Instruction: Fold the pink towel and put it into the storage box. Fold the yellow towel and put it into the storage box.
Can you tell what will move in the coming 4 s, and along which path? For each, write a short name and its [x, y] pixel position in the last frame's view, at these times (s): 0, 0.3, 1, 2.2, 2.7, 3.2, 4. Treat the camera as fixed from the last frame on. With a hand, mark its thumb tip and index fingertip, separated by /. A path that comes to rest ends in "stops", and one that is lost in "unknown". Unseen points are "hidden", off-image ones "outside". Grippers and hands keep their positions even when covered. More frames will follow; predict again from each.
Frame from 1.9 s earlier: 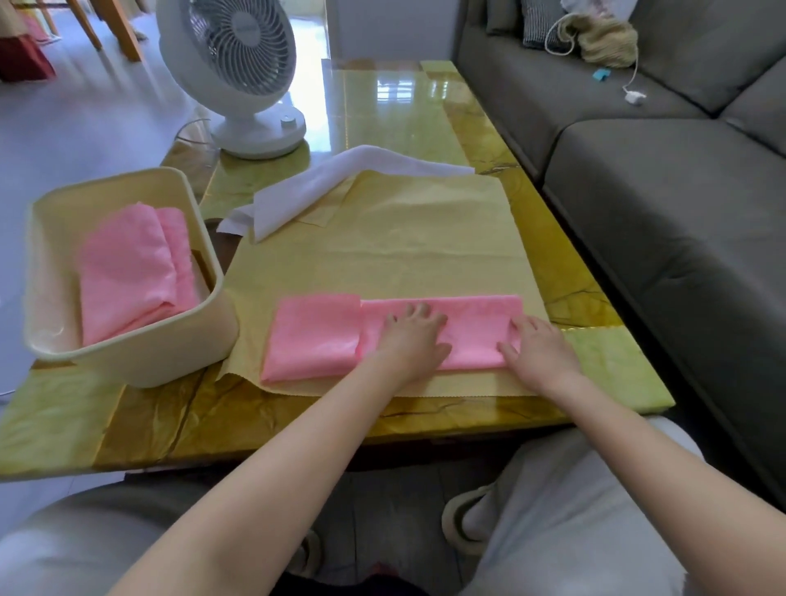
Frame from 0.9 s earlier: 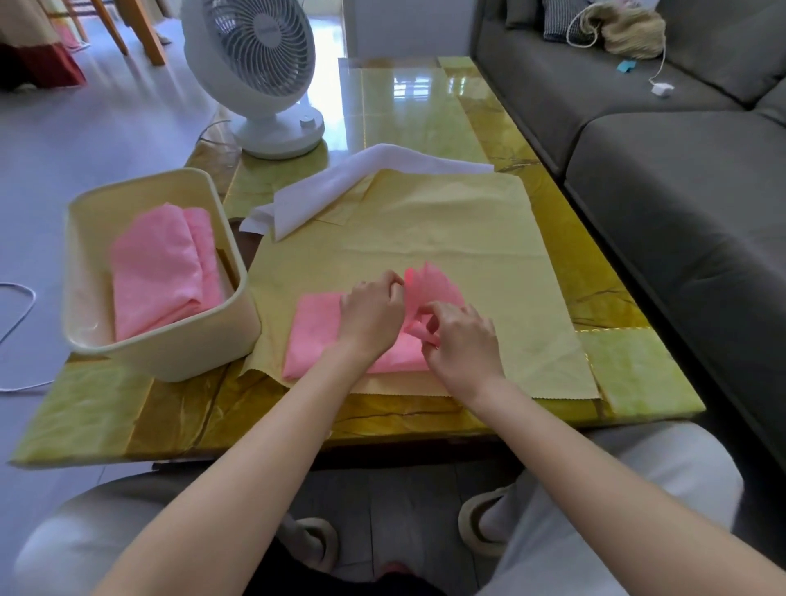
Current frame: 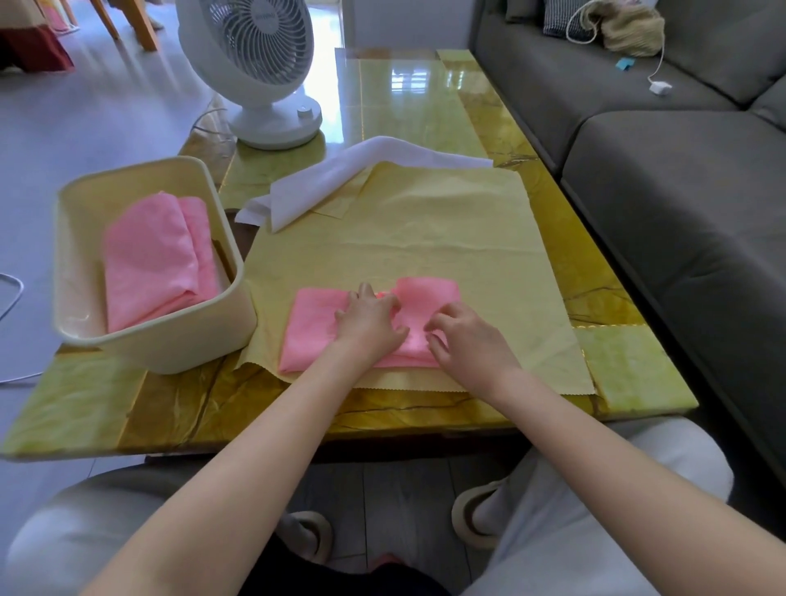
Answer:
pink towel: [373, 326] [376, 324] [395, 317] [423, 320] [417, 311] [279, 149] [147, 264]
left hand: [406, 322]/[397, 298] [366, 293]/[359, 274] [327, 284]/[309, 263] [404, 352]/[414, 345] [400, 354]/[383, 325] [249, 211]/[260, 202] [60, 268]/[62, 260]
right hand: [426, 331]/[425, 327] [415, 348]/[393, 304] [375, 339]/[361, 318] [447, 318]/[460, 326] [437, 310]/[453, 326] [294, 117]/[317, 122] [191, 249]/[176, 244]

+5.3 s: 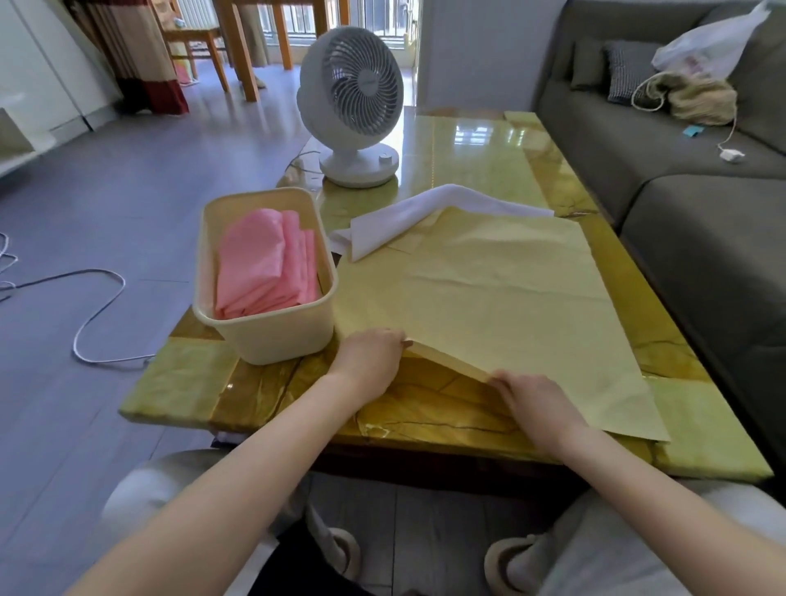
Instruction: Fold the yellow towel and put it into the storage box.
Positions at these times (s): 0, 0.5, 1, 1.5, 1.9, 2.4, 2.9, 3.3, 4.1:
yellow towel: [485, 301] [493, 317] [514, 343] [484, 293] [498, 302] [497, 353] [491, 366] [483, 361] [480, 370]
left hand: [399, 337]/[403, 342] [412, 363]/[421, 371] [422, 347]/[419, 346] [410, 258]/[419, 230] [461, 342]/[470, 326] [446, 389]/[439, 385] [527, 364]/[528, 346] [533, 374]/[534, 350] [521, 315]/[520, 299]
right hand: [491, 377]/[483, 378] [578, 386]/[567, 384] [609, 331]/[608, 335] [551, 269]/[557, 232] [533, 349]/[526, 327] [506, 405]/[508, 400] [620, 396]/[653, 384] [582, 378]/[598, 384] [654, 354]/[673, 373]

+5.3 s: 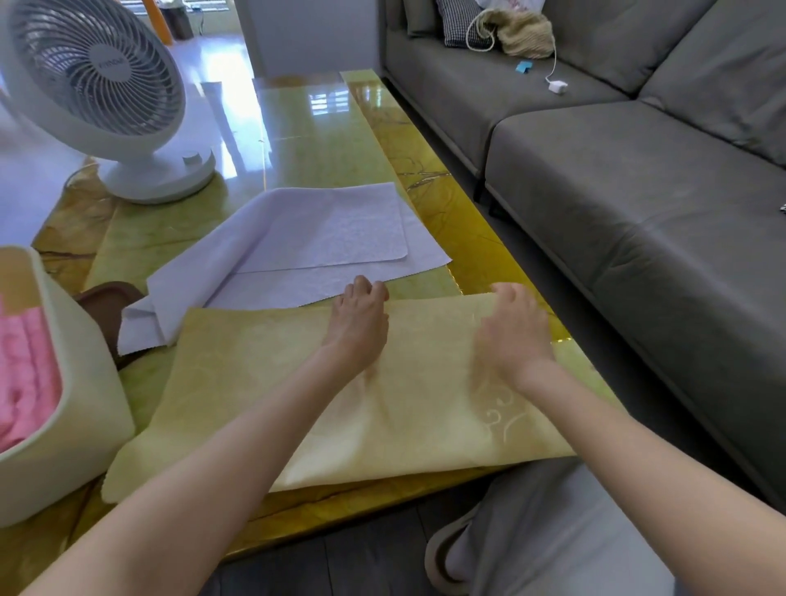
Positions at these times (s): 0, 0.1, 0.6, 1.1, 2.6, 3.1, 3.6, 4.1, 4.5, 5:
yellow towel: [356, 391] [353, 391] [413, 422] [424, 423] [409, 415] [404, 402] [378, 405] [379, 414] [369, 418] [372, 406]
left hand: [381, 307]/[383, 289] [371, 325]/[372, 313] [373, 391]/[374, 370] [241, 382]/[239, 368] [220, 356]/[222, 359] [282, 400]/[284, 385] [316, 438]/[320, 424] [327, 520]/[324, 483] [288, 492]/[293, 461] [287, 402]/[285, 392]
right hand: [493, 312]/[495, 285] [431, 339]/[431, 308] [448, 361]/[456, 353] [322, 365]/[313, 353] [288, 345]/[278, 337] [307, 408]/[310, 380] [350, 445]/[346, 432] [405, 520]/[376, 480] [460, 444]/[467, 445] [461, 351]/[468, 349]

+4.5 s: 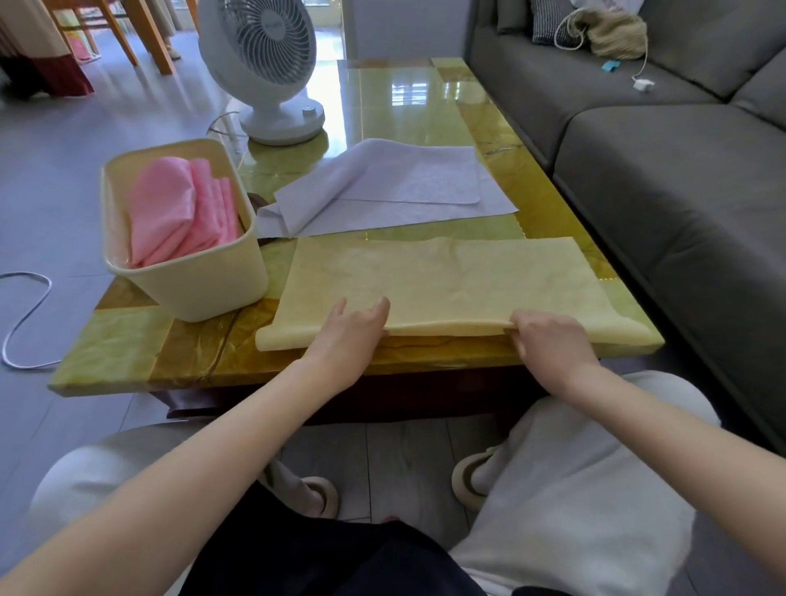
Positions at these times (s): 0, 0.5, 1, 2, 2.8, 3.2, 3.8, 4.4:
yellow towel: [445, 290] [445, 288] [437, 276] [452, 278] [458, 277] [465, 280] [498, 268] [498, 276]
left hand: [380, 327]/[385, 309] [386, 267]/[382, 266] [373, 247]/[371, 254] [376, 245]/[382, 239] [317, 288]/[297, 268] [323, 289]/[307, 289] [425, 270]/[430, 252] [415, 281]/[409, 283]
right hand: [512, 324]/[517, 329] [523, 258]/[528, 261] [508, 234]/[502, 236] [445, 249]/[434, 248] [384, 288]/[381, 266] [379, 298]/[383, 270] [424, 239]/[425, 259] [445, 292]/[459, 282]

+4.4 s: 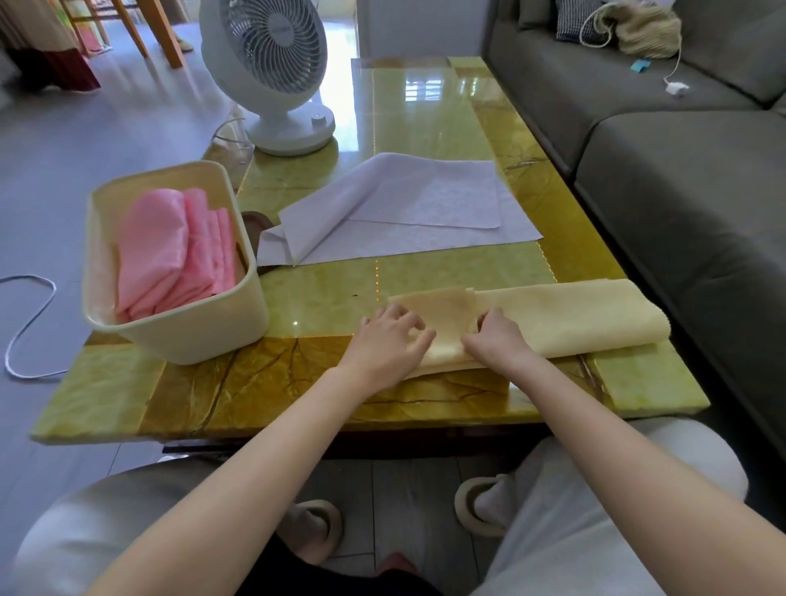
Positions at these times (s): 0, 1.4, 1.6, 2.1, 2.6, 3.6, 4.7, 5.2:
yellow towel: [522, 322] [408, 340] [409, 341] [398, 339] [369, 334] [372, 339] [377, 339] [380, 338]
left hand: [430, 328]/[422, 325] [456, 343]/[448, 316] [467, 345]/[458, 309] [453, 331]/[456, 313] [401, 306]/[386, 305] [384, 334]/[385, 318] [357, 347]/[357, 325] [320, 328]/[291, 304]
right hand: [462, 335]/[477, 322] [476, 341]/[487, 309] [508, 343]/[544, 316] [497, 313]/[508, 297] [414, 352]/[401, 321] [411, 346]/[411, 311] [405, 375]/[375, 334] [363, 368]/[358, 358]

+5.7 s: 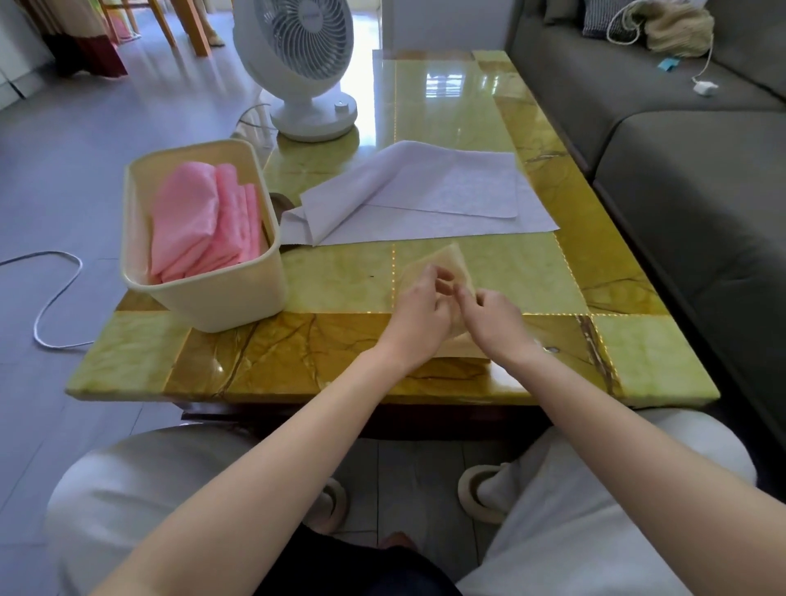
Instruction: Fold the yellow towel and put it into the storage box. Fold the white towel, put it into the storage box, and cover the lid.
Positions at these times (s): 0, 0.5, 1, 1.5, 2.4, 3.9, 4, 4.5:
yellow towel: [442, 305] [447, 313] [440, 250] [252, 104] [199, 217] [187, 213] stops
white towel: [418, 197] [418, 197] [418, 197] [418, 197] [418, 197] [442, 219] [449, 229] [485, 290]
left hand: [444, 291]/[452, 276] [444, 329]/[435, 297] [383, 301]/[387, 293] [166, 190]/[157, 170] [123, 229]/[127, 217] [377, 270]/[394, 243] [381, 272]/[396, 259] [431, 319]/[423, 321]
right hand: [457, 279]/[454, 311] [475, 309]/[493, 313] [458, 227]/[460, 233] [271, 78]/[285, 95] [205, 213]/[214, 229] [474, 259]/[471, 262] [479, 267]/[476, 270] [491, 325]/[501, 319]

